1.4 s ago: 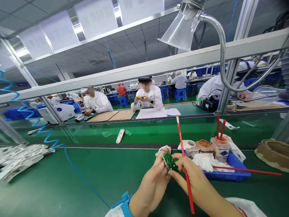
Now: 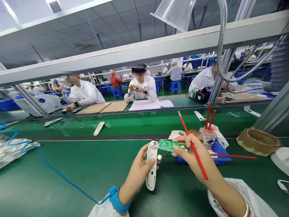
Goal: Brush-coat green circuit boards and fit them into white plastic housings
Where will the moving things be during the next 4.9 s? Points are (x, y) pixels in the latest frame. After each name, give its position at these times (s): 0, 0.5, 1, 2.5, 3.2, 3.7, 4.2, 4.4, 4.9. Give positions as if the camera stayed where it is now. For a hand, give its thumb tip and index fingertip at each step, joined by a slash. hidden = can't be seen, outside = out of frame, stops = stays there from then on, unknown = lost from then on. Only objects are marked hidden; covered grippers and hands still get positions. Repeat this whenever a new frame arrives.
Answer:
red-handled brush: (193, 146) (186, 147) (184, 149) (203, 146) (212, 147) stops
green circuit board: (172, 146) (168, 147) (166, 148) (167, 139) (190, 152) (178, 148) (175, 141) (173, 139) (172, 140)
white plastic housing: (152, 166) (152, 166) (151, 168) (152, 140) (173, 141) (164, 130) (161, 130) (163, 131) (164, 131)
left hand: (155, 157)/(152, 143) (152, 160)/(149, 142) (152, 155)/(149, 145) (155, 133)/(152, 127) (170, 142)/(175, 127) (159, 137)/(171, 134) (158, 139)/(167, 130) (162, 140)/(170, 131) (166, 138)/(169, 129)
right hand: (175, 145)/(188, 150) (170, 147)/(181, 151) (169, 151)/(178, 154) (210, 142)/(205, 141) (194, 150)/(178, 143) (176, 150)/(169, 136) (171, 137)/(169, 134) (169, 135)/(170, 134) (169, 134)/(170, 135)

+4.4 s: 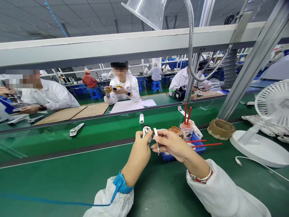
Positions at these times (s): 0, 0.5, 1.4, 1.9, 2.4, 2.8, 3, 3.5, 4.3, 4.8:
green circuit board: (157, 141) (156, 141) (159, 142) (159, 140) (162, 138) (161, 139) (160, 139) (160, 140) (155, 141) (155, 146)
white plastic housing: (147, 133) (147, 133) (146, 136) (147, 149) (147, 150) (147, 150) (147, 151) (146, 150) (148, 138) (149, 139)
left hand: (146, 143)/(154, 132) (150, 140)/(153, 130) (151, 142)/(153, 134) (153, 143)/(153, 131) (149, 136)/(153, 131) (150, 138)/(153, 132) (151, 138)/(153, 131) (147, 138)/(153, 131) (146, 142)/(155, 134) (147, 142)/(155, 136)
right hand: (152, 137)/(153, 136) (152, 137)/(154, 136) (155, 136)/(160, 140) (156, 134)/(160, 139) (159, 130)/(160, 135) (158, 131)/(160, 136) (158, 131)/(160, 136) (156, 132)/(158, 137) (154, 135)/(153, 136) (152, 140)/(153, 134)

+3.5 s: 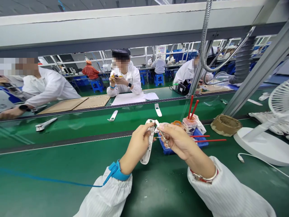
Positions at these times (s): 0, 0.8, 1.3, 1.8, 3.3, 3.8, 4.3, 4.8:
green circuit board: (163, 134) (157, 134) (156, 139) (158, 137) (156, 137) (155, 143) stops
white plastic housing: (147, 143) (150, 131) (150, 132) (151, 147) (153, 139) (148, 136) (149, 136) (151, 140)
left hand: (149, 131)/(155, 124) (148, 135)/(156, 127) (148, 135)/(156, 130) (154, 136)/(163, 125) (152, 128)/(146, 113) (144, 124)/(144, 115) (149, 128)/(151, 119) (148, 126)/(153, 129)
right hand: (159, 126)/(161, 130) (157, 128)/(155, 130) (154, 133)/(154, 127) (156, 136)/(154, 123) (156, 136)/(155, 123) (154, 142)/(150, 128) (154, 145)/(148, 130) (156, 143)/(149, 131)

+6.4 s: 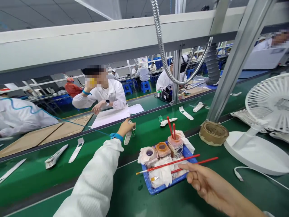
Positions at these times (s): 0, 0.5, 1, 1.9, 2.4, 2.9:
red-handled brush: (168, 164) (168, 164) (189, 179) (188, 174) (186, 171) (179, 187)
white plastic housing: (128, 134) (72, 154) stops
green circuit board: (161, 119) (162, 116) (151, 122) (86, 194) (90, 197) (97, 190)
white plastic housing: (168, 121) (170, 118) (142, 126) hidden hidden outside
left hand: (134, 121)/(132, 120) (164, 118)/(164, 118) (142, 122)/(140, 118) (117, 163)/(121, 156) (117, 166)/(120, 158) (117, 167)/(119, 160)
right hand: (183, 164)/(181, 165) (179, 160)/(175, 160) (195, 176)/(185, 181) unknown

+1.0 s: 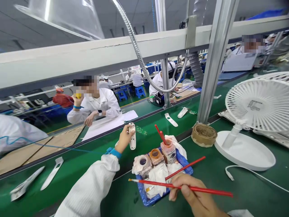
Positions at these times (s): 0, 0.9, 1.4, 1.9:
red-handled brush: (182, 187) (173, 188) (167, 189) (157, 211)
green circuit board: (141, 131) outside outside (75, 216)
white plastic housing: (132, 136) hidden hidden outside
left hand: (135, 130)/(133, 126) (105, 180)/(110, 171) (105, 184)/(109, 173) (105, 184)/(108, 176)

